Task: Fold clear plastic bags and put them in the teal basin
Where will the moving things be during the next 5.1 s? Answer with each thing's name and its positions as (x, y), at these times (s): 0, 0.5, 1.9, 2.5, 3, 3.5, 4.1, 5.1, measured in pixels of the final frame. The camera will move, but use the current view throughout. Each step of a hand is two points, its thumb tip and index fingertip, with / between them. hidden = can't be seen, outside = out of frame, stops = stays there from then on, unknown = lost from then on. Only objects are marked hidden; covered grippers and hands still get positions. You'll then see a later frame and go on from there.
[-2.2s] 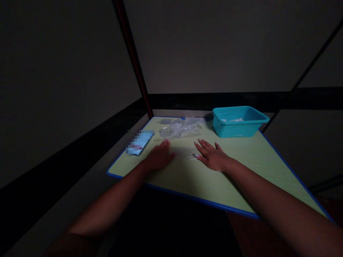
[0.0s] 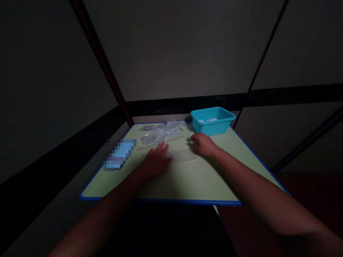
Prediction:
clear plastic bag: (178, 156) (180, 157) (180, 147) (180, 147) (181, 149) (172, 154) (169, 156) (167, 160)
left hand: (171, 158)/(168, 146) (174, 163)/(176, 152) (180, 156)/(178, 142) (179, 152)/(181, 141) (180, 152)/(182, 143) (172, 143)/(172, 142) (166, 144)/(169, 141) (159, 149)/(161, 149)
right hand: (191, 143)/(190, 141) (188, 152)/(192, 151) (186, 139)/(188, 137) (183, 152)/(181, 144) (180, 158)/(181, 155) (178, 160)/(181, 158) (177, 162)/(178, 158) (175, 164)/(173, 160)

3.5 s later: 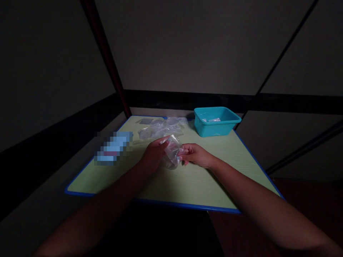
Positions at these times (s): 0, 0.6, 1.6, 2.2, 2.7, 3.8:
clear plastic bag: (171, 153) (169, 154) (165, 157) (164, 157) (165, 158) (170, 158)
left hand: (173, 141)/(172, 139) (166, 142)/(169, 138) (158, 145)/(159, 146) (154, 145)/(158, 142) (162, 144)/(164, 137) (173, 166)/(175, 151)
right hand: (178, 160)/(180, 157) (176, 162)/(177, 157) (174, 163)/(171, 158) (174, 165)/(170, 158) (173, 165)/(170, 160) (173, 156)/(165, 148)

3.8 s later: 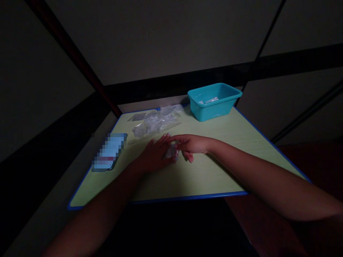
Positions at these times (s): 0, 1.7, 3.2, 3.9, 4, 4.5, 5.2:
clear plastic bag: (171, 151) (174, 154) (155, 150) (174, 152) (161, 145) (177, 151) (178, 151)
left hand: (176, 159)/(176, 142) (178, 165)/(172, 138) (189, 167)/(186, 144) (174, 152)/(172, 136) (185, 165)/(186, 143) (178, 156)/(180, 141) (178, 154)/(180, 139)
right hand: (174, 148)/(164, 141) (185, 170)/(179, 159) (188, 190)/(175, 167) (190, 191)/(172, 162) (189, 192)/(173, 164) (190, 191)/(173, 162) (190, 192)/(173, 161)

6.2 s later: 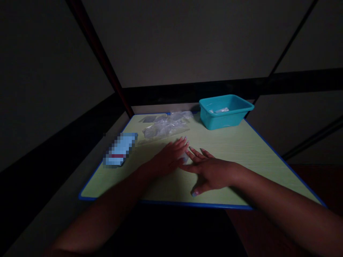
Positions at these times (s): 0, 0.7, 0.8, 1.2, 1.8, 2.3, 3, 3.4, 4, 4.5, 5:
clear plastic bag: (185, 158) (179, 156) (179, 156) (171, 150) (182, 157) (177, 155) (177, 156) (178, 155) (178, 143) (190, 148) (181, 148)
left hand: (186, 159)/(188, 145) (175, 152)/(175, 140) (175, 151)/(173, 139) (199, 179)/(203, 154) (181, 155)/(183, 145) (172, 149)/(173, 140) (172, 148)/(173, 140) (181, 163)/(184, 147) (169, 141)/(170, 142) (188, 162)/(190, 144) (181, 150)/(178, 133)
right hand: (194, 199)/(179, 166) (195, 198)/(178, 164) (195, 198)/(178, 164) (194, 198)/(180, 171) (195, 199)/(179, 165) (196, 191)/(179, 158) (194, 182)/(185, 173) (191, 167)/(183, 166) (196, 137)/(192, 139) (192, 143)/(195, 151) (187, 159)/(185, 141)

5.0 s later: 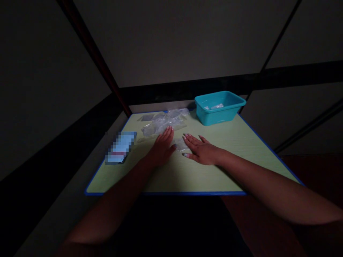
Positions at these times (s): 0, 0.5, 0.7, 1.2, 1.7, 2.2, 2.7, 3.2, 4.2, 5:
left hand: (179, 146)/(176, 130) (186, 155)/(184, 140) (178, 149)/(173, 137) (194, 160)/(190, 143) (177, 149)/(171, 137) (182, 152)/(182, 138) (184, 153)/(181, 140) (184, 153)/(181, 140) (189, 158)/(184, 141) (179, 152)/(182, 142)
right hand: (184, 154)/(182, 137) (183, 159)/(182, 139) (182, 159)/(182, 137) (185, 161)/(181, 140) (182, 165)/(182, 138) (189, 141)/(187, 129) (200, 130)/(197, 126) (199, 126)/(197, 124) (186, 138)/(190, 143) (193, 143)/(187, 136)

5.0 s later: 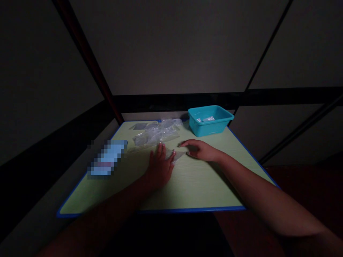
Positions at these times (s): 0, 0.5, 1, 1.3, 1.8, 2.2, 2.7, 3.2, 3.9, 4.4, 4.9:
left hand: (172, 164)/(175, 152) (172, 165)/(175, 152) (173, 164)/(170, 158) (171, 163)/(169, 165) (171, 161)/(170, 163) (169, 158)/(167, 161) (165, 155)/(164, 157) (160, 150)/(161, 152) (164, 154)/(164, 152) (171, 162)/(173, 154) (170, 163)/(171, 156)
right hand: (185, 154)/(180, 147) (180, 158)/(176, 155) (180, 159)/(178, 160) (180, 159)/(179, 161) (181, 157)/(178, 154) (181, 158)/(182, 157) (178, 156)/(175, 154) (179, 154)/(173, 145) (178, 153)/(174, 152) (177, 151)/(172, 150) (177, 155)/(171, 152)

